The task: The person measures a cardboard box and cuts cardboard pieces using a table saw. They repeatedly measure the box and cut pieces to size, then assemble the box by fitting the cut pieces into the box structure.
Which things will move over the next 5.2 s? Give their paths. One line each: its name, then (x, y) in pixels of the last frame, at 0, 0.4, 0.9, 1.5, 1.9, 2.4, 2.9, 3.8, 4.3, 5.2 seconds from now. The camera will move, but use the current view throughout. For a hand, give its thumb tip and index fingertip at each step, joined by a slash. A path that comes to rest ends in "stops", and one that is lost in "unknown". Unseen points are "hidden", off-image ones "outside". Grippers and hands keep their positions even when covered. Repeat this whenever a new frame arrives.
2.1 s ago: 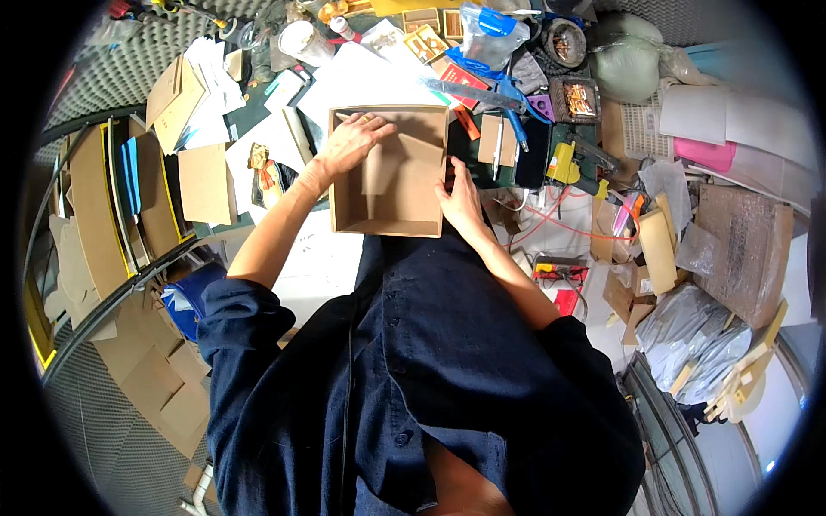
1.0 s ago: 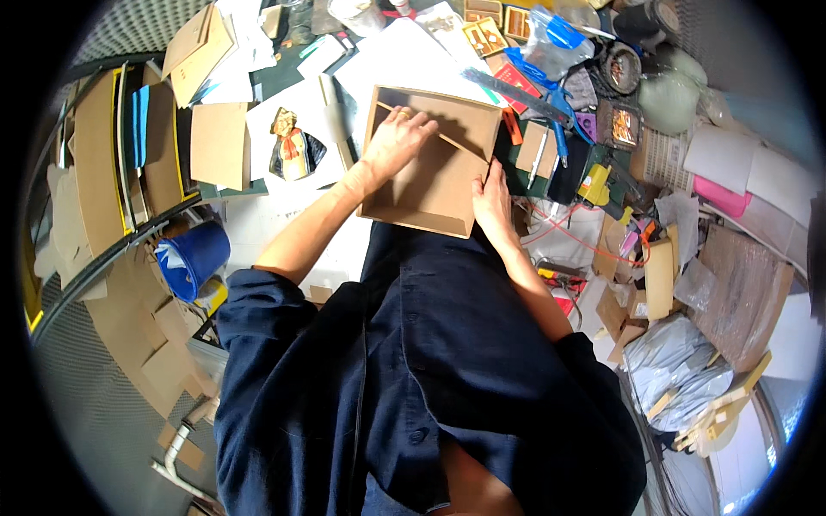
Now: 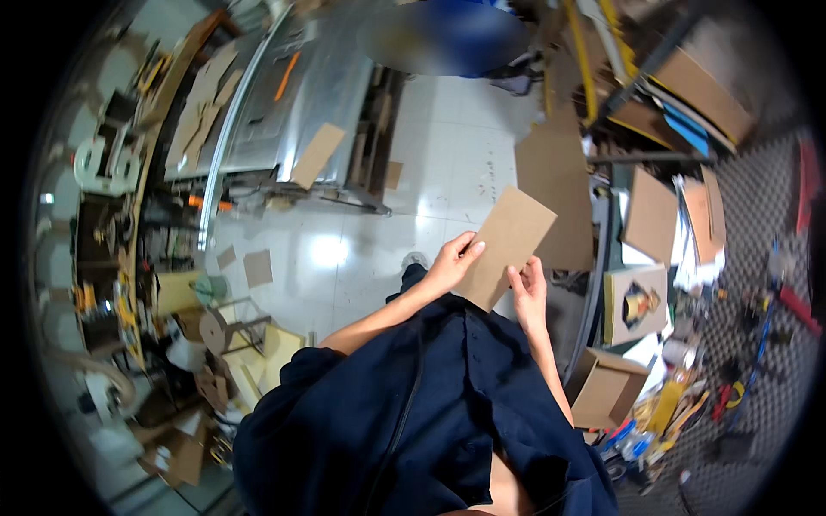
rectangular cardboard piece: (505, 248) (339, 174) (325, 152) (295, 154) (301, 152) (312, 145) (354, 162) (383, 144) (378, 160) (361, 186)
rectangular cardboard piece: (318, 155) (318, 155) (331, 140) (292, 151) (298, 148) (305, 147) (335, 154) (375, 142) (369, 158) (351, 182)
left hand: (482, 242)/(483, 243) (328, 174)/(329, 172) (330, 171)/(308, 153) (318, 162)/(288, 147) (325, 164)/(294, 148) (313, 154)/(330, 146) (324, 174)/(373, 169) (374, 154)/(390, 149) (368, 180)/(386, 159) (368, 169)/(384, 103)
right hand: (510, 266)/(517, 251) (401, 233)/(406, 223) (431, 248)/(437, 239) (427, 250)/(430, 240) (425, 254)/(429, 245) (405, 235)/(409, 224) (356, 195)/(373, 182) (357, 181)/(390, 150) (351, 206)/(386, 160) (342, 242)/(384, 185)

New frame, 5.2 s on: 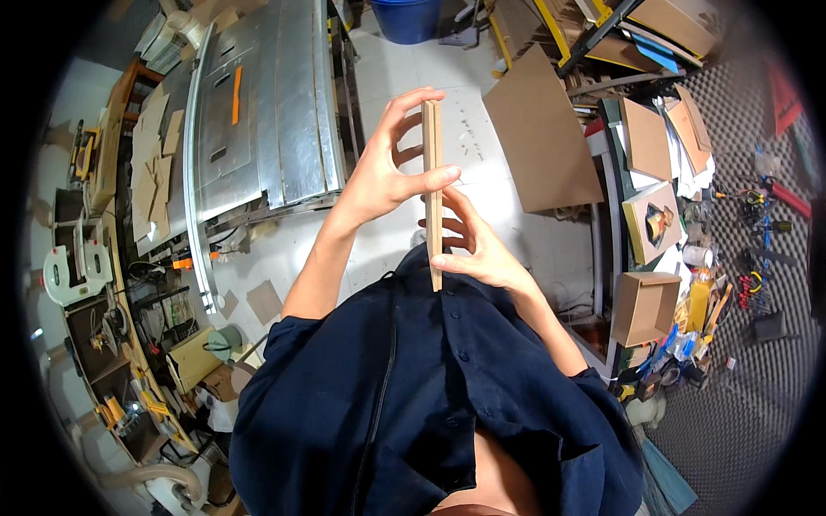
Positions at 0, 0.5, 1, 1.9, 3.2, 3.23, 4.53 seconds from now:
open cardboard box: (647, 308) (647, 308) (647, 308) (647, 308) (643, 306) (643, 306) (669, 316)
rectangular cardboard piece: (436, 193) (439, 161) (432, 151) (499, 167) (670, 304) (669, 304) (676, 307)
rectangular cardboard piece: (429, 193) (431, 161) (426, 151) (293, 190) hidden hidden hidden
left hand: (459, 176)/(438, 93) (451, 117)/(424, 70) (438, 99)/(424, 78) (319, 161)/(302, 137) (647, 276)/(652, 266) (647, 275)/(651, 266) (675, 291)/(682, 274)
right hand: (433, 262)/(441, 184) (440, 216)/(438, 175) (432, 188)/(436, 176) (551, 191)/(487, 182) (664, 330)/(667, 319) (663, 330)/(667, 318) (673, 332)/(674, 324)

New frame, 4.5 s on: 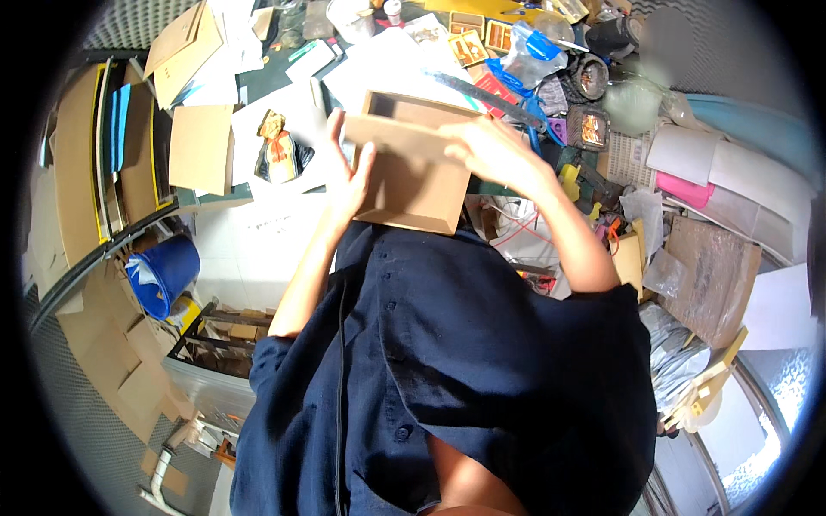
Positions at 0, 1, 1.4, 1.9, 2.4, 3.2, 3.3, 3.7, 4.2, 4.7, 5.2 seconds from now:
open cardboard box: (413, 165) (413, 161) (414, 160) (414, 162) (417, 152) (420, 149) (417, 151) (416, 159) stops
rectangular cardboard piece: (403, 139) (360, 224) (357, 225) (360, 223) (355, 217) (356, 219) (353, 222) (332, 234) (306, 406) (334, 441) (299, 420)
steel ruler: (483, 97) (478, 106) (469, 115) (451, 143) (451, 138) (451, 137) (450, 136) (509, 102) hidden hidden hidden
left hand: (369, 142)/(344, 115) (363, 148)/(354, 141) (364, 151)/(352, 148) (358, 151)/(346, 153) (357, 144)/(345, 149) (355, 145)/(343, 151) (351, 147)/(338, 154) (292, 166)/(293, 162) (259, 422)/(268, 410) (319, 465)/(321, 456) (325, 462)/(326, 459)
right hand: (454, 150)/(445, 133) (506, 127)/(515, 113) (554, 157)/(562, 147) (525, 158)/(537, 152) (522, 155)/(536, 150) (522, 154)/(535, 149) (524, 153)/(536, 149) (525, 123)/(534, 110) (282, 301)/(277, 291) (335, 442)/(333, 435) (292, 423)/(287, 421)

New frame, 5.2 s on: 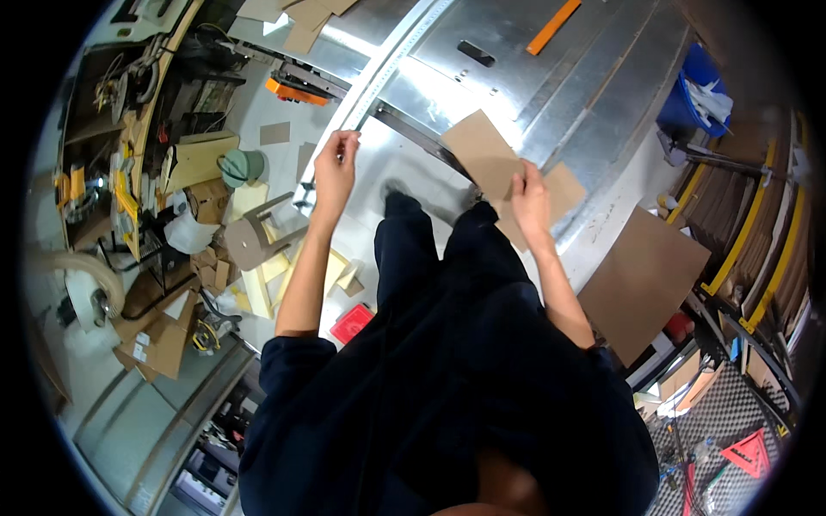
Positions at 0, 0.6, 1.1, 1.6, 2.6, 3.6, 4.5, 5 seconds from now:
rectangular cardboard piece: (485, 155) (489, 127) (489, 127) (489, 127) (489, 127) (489, 127) (485, 40) (510, 9)
aluminium saw fence: (377, 75) (377, 84) (378, 84) (376, 90) (371, 102) outside stops
left hand: (356, 136)/(356, 136) (379, 69)/(389, 50) (374, 68)/(388, 52) unknown
right hand: (515, 175)/(520, 162) (341, 153)/(368, 147) (333, 148)/(371, 148) (334, 147)/(371, 149) (335, 147)/(369, 149) (408, 173)/(431, 169) (548, 190)/(570, 184) (543, 193)/(567, 186)

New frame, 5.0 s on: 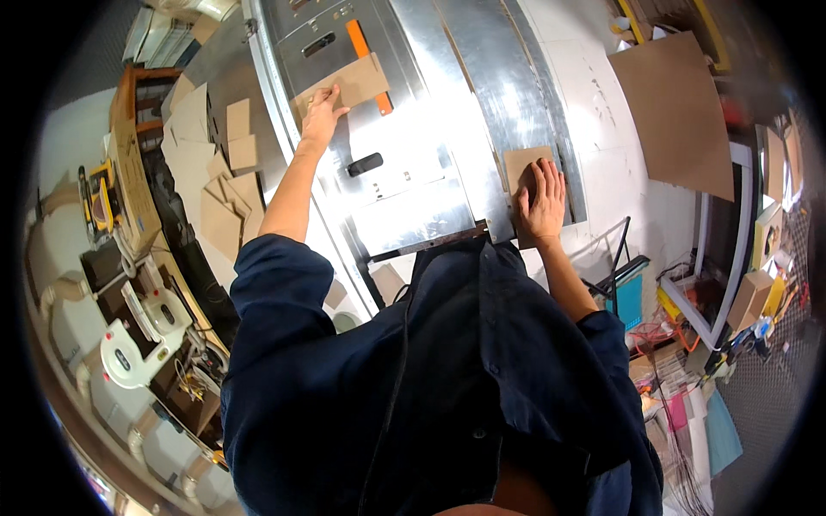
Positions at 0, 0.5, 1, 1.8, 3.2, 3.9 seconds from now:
rectangular cardboard piece: (341, 89) (325, 43) (318, 25) (266, 87) (553, 215) (532, 185)
rectangular cardboard piece: (529, 193) (529, 193) (529, 193) (529, 193) (499, 188) (366, 161)
thin cardboard strip: hidden hidden (504, 166) (481, 94) hidden hidden
left hand: (346, 109)/(339, 87) (327, 64)/(322, 44) (302, 48)/(301, 29) (262, 119)/(266, 124) (518, 207)/(505, 185) (383, 177)/(376, 154)

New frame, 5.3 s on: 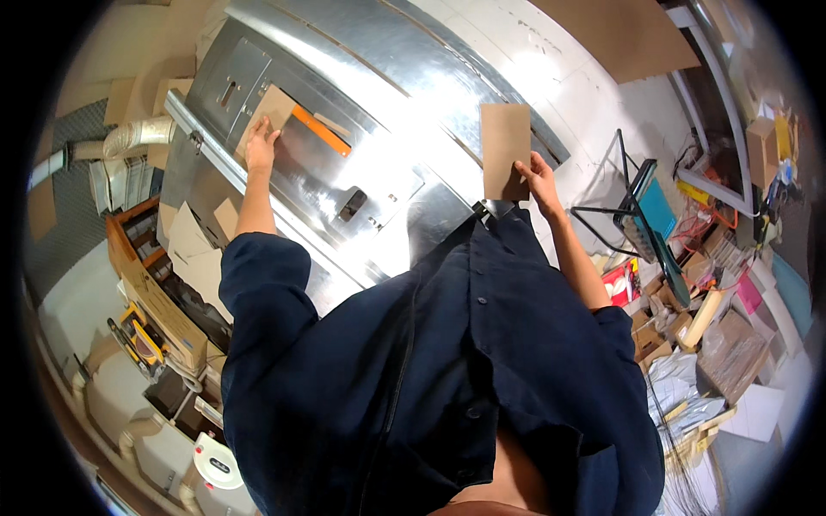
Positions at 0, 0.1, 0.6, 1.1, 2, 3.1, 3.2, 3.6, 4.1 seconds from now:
rectangular cardboard piece: (505, 151) (505, 152) (510, 153) (507, 153) (652, 187) (777, 154) (775, 147) stops
rectangular cardboard piece: (265, 121) (259, 118) (257, 110) (284, 165) (637, 161) (757, 91) (753, 79) (729, 57) (773, 95)
left hand: (277, 132)/(267, 116) (269, 127)/(260, 112) (256, 137)/(241, 119) (273, 187)/(276, 188) (608, 166)/(602, 162) (744, 82)/(735, 69) (742, 74)/(732, 59) (724, 53)/(711, 39) (766, 139)/(776, 139)
right hand: (516, 163)/(515, 153) (515, 163)/(515, 153) (520, 164)/(519, 154) (516, 166)/(515, 158) (654, 208)/(653, 190) (780, 173)/(782, 170) (779, 168)/(780, 163) (774, 160)/(774, 153) (766, 153)/(770, 149)

